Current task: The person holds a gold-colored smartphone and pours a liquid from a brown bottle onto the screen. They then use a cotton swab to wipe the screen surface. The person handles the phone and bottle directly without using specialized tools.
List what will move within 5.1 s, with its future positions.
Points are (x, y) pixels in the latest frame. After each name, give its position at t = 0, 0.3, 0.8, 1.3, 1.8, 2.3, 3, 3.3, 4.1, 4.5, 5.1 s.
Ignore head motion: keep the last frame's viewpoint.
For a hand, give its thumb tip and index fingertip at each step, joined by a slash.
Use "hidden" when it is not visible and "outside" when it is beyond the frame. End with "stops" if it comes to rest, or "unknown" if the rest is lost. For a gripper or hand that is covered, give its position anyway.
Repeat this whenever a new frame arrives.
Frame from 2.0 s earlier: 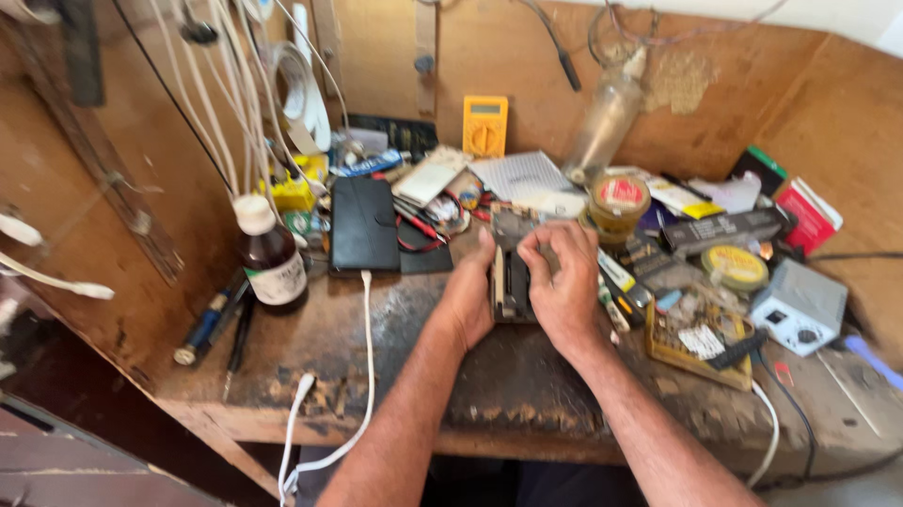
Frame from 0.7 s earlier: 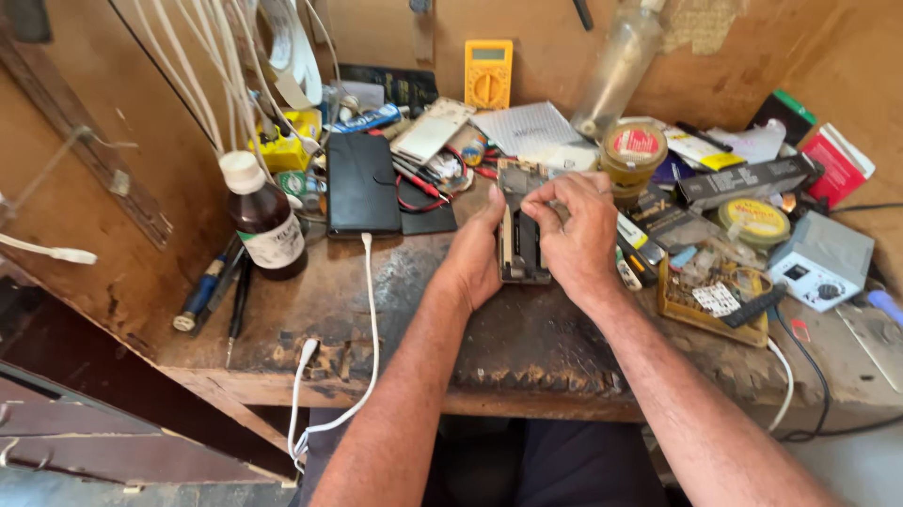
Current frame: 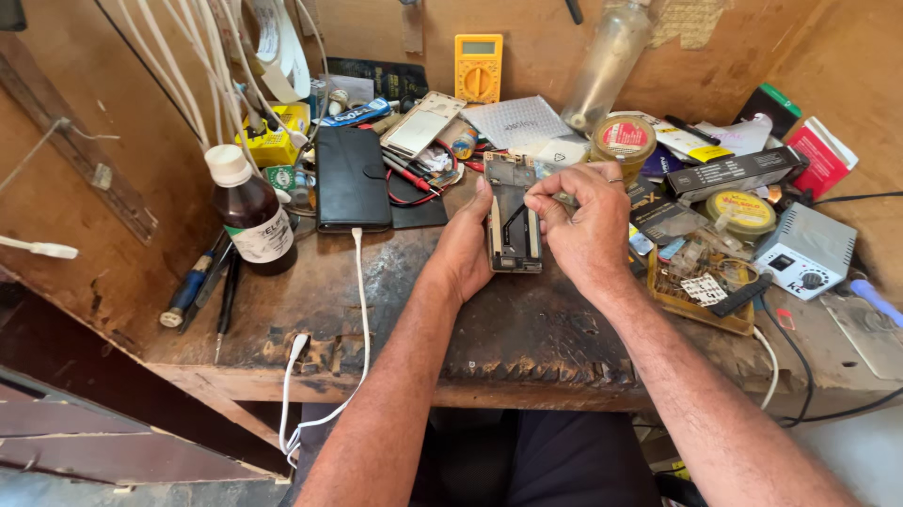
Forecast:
gold smartphone: (514, 214) (511, 210) (504, 211) (505, 208) (503, 207) (502, 200) (507, 212) (504, 214) (504, 213) (506, 208) (505, 204)
left hand: (481, 180)/(525, 191) (478, 177)/(530, 192) (469, 174)/(526, 189) (475, 179)/(521, 190) (471, 177)/(511, 186) (478, 173)/(508, 183) (478, 180)/(511, 188) (475, 182)/(506, 185) (468, 182)/(507, 188) (467, 181)/(504, 180) (467, 179)/(511, 178)
right hand: (531, 202)/(538, 197) (538, 207)/(545, 196) (551, 175)/(607, 115) (522, 229)/(542, 203) (498, 258)/(527, 204) (511, 252)/(525, 210) (530, 231)/(527, 213) (516, 219)/(518, 207) (517, 223)/(520, 217) (522, 212)/(521, 206) (512, 232)/(514, 218)

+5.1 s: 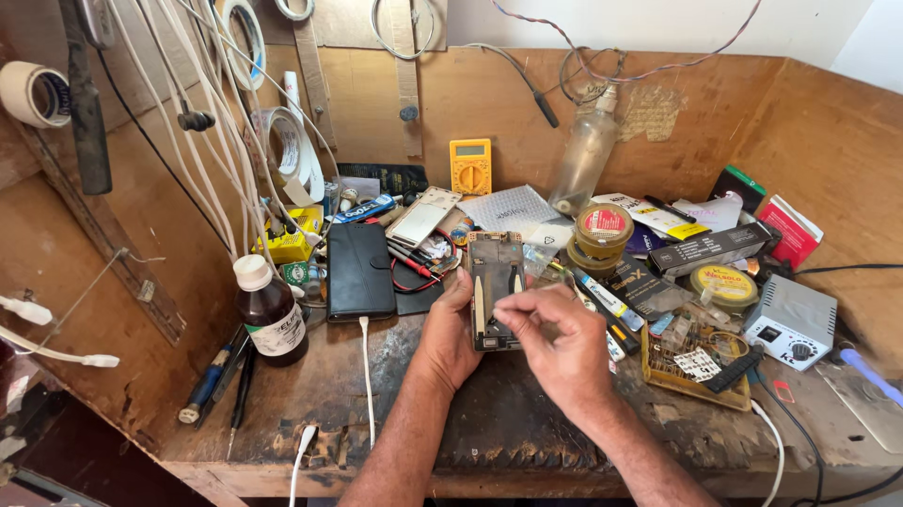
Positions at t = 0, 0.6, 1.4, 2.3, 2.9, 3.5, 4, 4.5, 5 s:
gold smartphone: (497, 289) (504, 297) (507, 299) (505, 300) (503, 300) (505, 300) (509, 303) (498, 290) (496, 293)
left hand: (460, 269)/(500, 264) (466, 267)/(516, 270) (471, 270)/(517, 272) (468, 270)/(523, 276) (467, 270)/(520, 275) (470, 271)/(520, 274) (474, 269)/(528, 275) (470, 269)/(509, 269) (471, 268)/(497, 268)
right hand: (502, 318)/(502, 306) (538, 274)/(539, 257) (525, 264)/(529, 256) (538, 242)/(535, 238) (543, 254)/(540, 247) (522, 257)/(528, 247) (524, 258)/(529, 255) (546, 282)/(538, 280) (529, 297)/(521, 295)

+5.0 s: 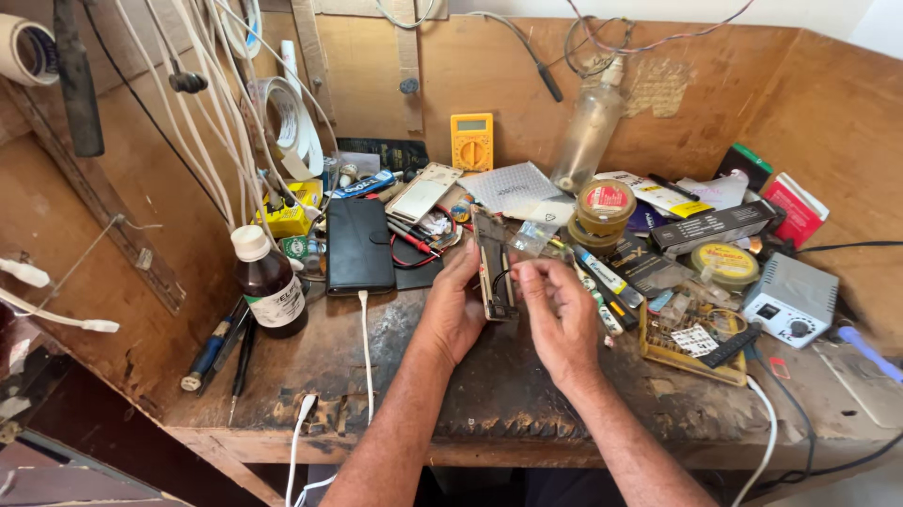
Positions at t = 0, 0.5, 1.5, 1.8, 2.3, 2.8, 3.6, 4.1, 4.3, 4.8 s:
right hand: (525, 272)/(517, 270) (511, 272)/(504, 268) (496, 264)/(496, 270) (497, 265)/(497, 271) (497, 266)/(498, 269) (502, 266)/(497, 267) (504, 270)/(499, 267) (501, 277)/(498, 274) stops

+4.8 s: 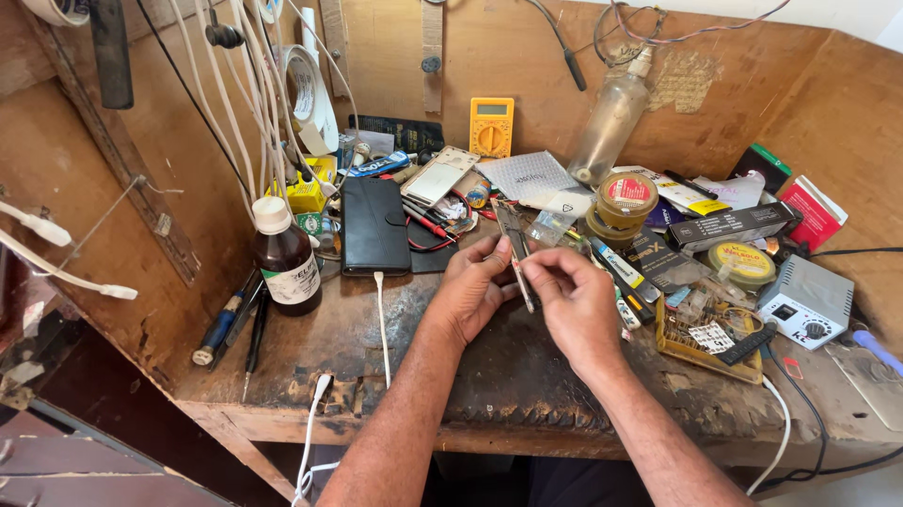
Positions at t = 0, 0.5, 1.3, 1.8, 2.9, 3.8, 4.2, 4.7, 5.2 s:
gold smartphone: (515, 253) (532, 247) (531, 248) (523, 245) (520, 249) (525, 251) stops
left hand: (507, 238)/(521, 237) (511, 246)/(504, 235) (493, 247)/(488, 225) (488, 244)/(481, 223) stops
right hand: (527, 267)/(525, 264) (558, 257)/(554, 249) (574, 281)/(559, 267) (561, 288)/(552, 269) stops

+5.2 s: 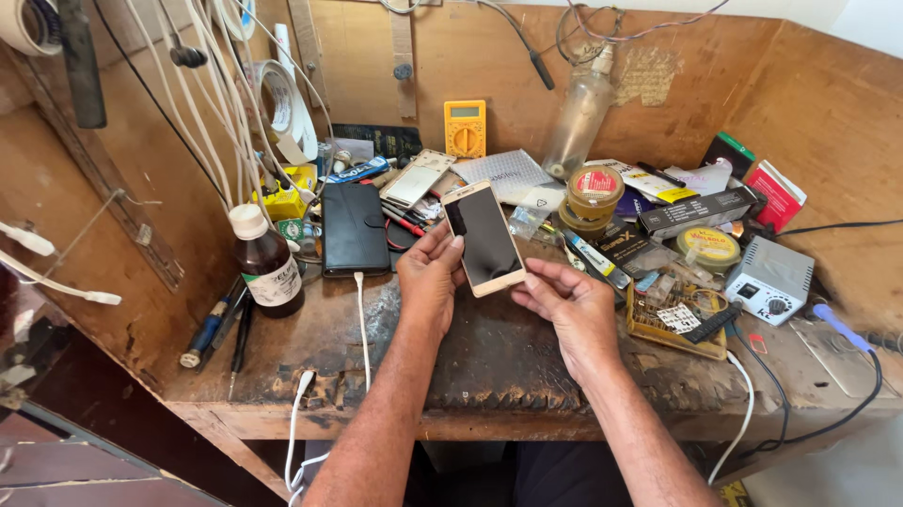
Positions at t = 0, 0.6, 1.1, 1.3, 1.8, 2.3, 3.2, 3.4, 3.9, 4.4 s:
gold smartphone: (483, 238) (494, 230) (500, 229) (493, 229) (504, 250) (516, 255) stops
brown bottle with white label: (268, 272) (268, 272) (268, 272) (268, 272) (268, 272) (261, 252) (539, 250) (547, 251) stops
white bottle cap: (248, 221) (248, 221) (248, 221) (248, 221) (248, 221) (248, 221) (549, 206) (555, 208) (560, 200) (539, 185)
left hand: (458, 239)/(455, 218) (468, 244)/(463, 222) (479, 253)/(473, 242) (479, 251)/(461, 222) (303, 229)/(227, 172) (302, 243)/(226, 191) (554, 195)/(572, 186) (565, 201)/(581, 193) (572, 214)/(562, 187) (573, 196)/(532, 192)
right hand: (531, 278)/(527, 263) (537, 268)/(522, 270) (494, 295)/(528, 247) (496, 293)/(521, 242) (477, 300)/(521, 240) (490, 279)/(529, 241) (506, 263)/(531, 224) (513, 261)/(542, 220) (521, 258)/(563, 215) (518, 257)/(555, 221)

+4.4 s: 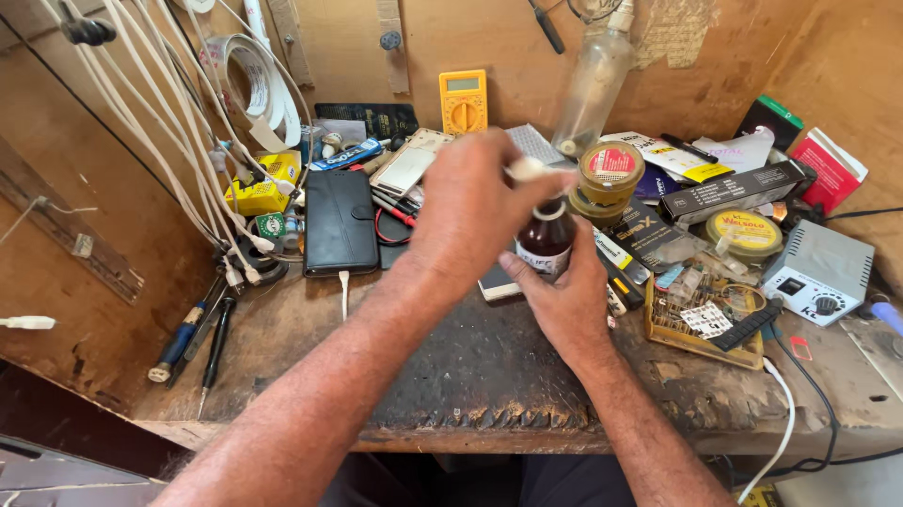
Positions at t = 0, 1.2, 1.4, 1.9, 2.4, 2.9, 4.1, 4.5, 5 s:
gold smartphone: (497, 279) (496, 245) (481, 235) (467, 221) (451, 233) (443, 234) (461, 220) stops
brown bottle with white label: (545, 245) (585, 232) (588, 230) (580, 229) (508, 210) (495, 235) (496, 219) (491, 219) (489, 222)
white bottle cap: (528, 172) (396, 287) stops
left hand: (562, 187)/(515, 183) (527, 261)/(448, 233) (485, 236)/(461, 235) (467, 218)/(482, 202) (438, 216)/(477, 211) (443, 216)/(469, 199) (451, 208)/(477, 191) stops
right hand: (504, 258)/(547, 213) (539, 239)/(597, 225) (540, 238)/(596, 224) (531, 238)/(585, 217) (495, 254)/(516, 171) (505, 269)/(492, 200) (528, 239)/(488, 189) (524, 237)/(484, 185) (527, 237)/(481, 187)

